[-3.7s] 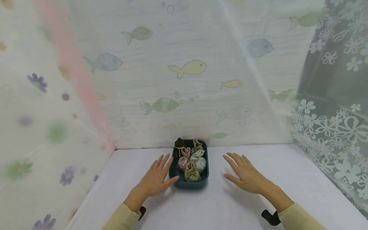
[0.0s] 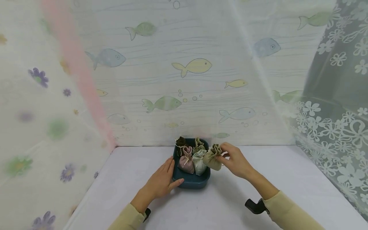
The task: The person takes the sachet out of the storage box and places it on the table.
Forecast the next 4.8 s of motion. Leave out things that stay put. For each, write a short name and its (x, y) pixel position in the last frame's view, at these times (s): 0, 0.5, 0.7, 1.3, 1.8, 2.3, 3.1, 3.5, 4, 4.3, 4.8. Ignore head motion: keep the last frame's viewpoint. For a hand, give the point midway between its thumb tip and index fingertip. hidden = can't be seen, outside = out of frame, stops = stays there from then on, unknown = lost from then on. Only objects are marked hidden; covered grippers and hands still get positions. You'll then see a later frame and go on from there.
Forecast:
khaki green drawstring sachet: (213, 159) (227, 155) (233, 152) (244, 149) (246, 152) (246, 152) (251, 151) stops
right hand: (213, 155) (228, 151) (234, 148) (245, 143) (249, 147) (249, 148) (251, 155) (240, 156) (226, 159) (217, 160) (205, 159)

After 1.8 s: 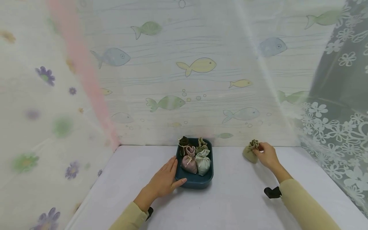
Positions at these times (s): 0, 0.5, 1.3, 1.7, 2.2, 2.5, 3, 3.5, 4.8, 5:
khaki green drawstring sachet: (251, 153) (251, 153) (259, 153) stops
pale mint drawstring sachet: (204, 164) (204, 164) (204, 164) (204, 164) (204, 164) (204, 164) (204, 164) (205, 165) (210, 161) (213, 160)
right hand: (252, 148) (253, 149) (255, 155) (244, 157) (229, 159) (221, 160) (209, 159) (200, 157) (203, 151) (208, 149)

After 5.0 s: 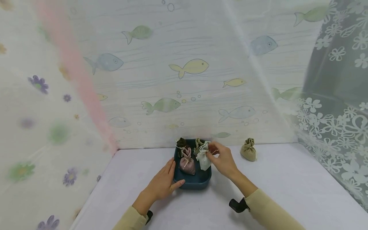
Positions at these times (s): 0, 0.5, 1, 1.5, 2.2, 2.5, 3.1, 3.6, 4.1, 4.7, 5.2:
pale mint drawstring sachet: (204, 158) (220, 156) (228, 152) stops
right hand: (204, 150) (221, 147) (230, 146) (230, 145) (230, 147) (232, 149) (217, 154) (199, 157) (188, 157) (184, 162) (186, 160)

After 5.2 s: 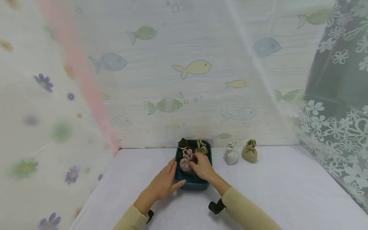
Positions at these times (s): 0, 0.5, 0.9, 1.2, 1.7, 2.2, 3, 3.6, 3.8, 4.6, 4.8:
pink drawstring sachet: (186, 164) (191, 159) (204, 157) (215, 160) (234, 162) (245, 159) stops
right hand: (187, 160) (193, 155) (205, 152) (217, 155) (238, 159) (250, 156) (254, 159) (246, 162) (239, 161) (209, 151) (206, 149)

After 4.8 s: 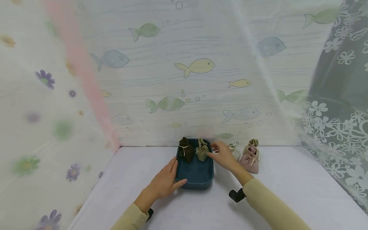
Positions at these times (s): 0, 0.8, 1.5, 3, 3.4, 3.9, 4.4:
khaki green drawstring sachet: (202, 151) (202, 151) (202, 152) (229, 169) (233, 170) stops
right hand: (207, 149) (201, 146) (202, 147) (228, 160) (231, 162) (233, 163) (237, 165)

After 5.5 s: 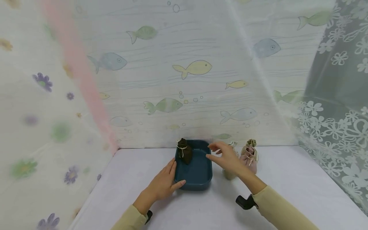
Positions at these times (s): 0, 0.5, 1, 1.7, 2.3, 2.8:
dark brown drawstring sachet: (185, 152) (185, 152) (184, 153) (186, 151) (198, 147) (228, 156)
right hand: (205, 151) (191, 143) (185, 145) (185, 144) (197, 143) (226, 151)

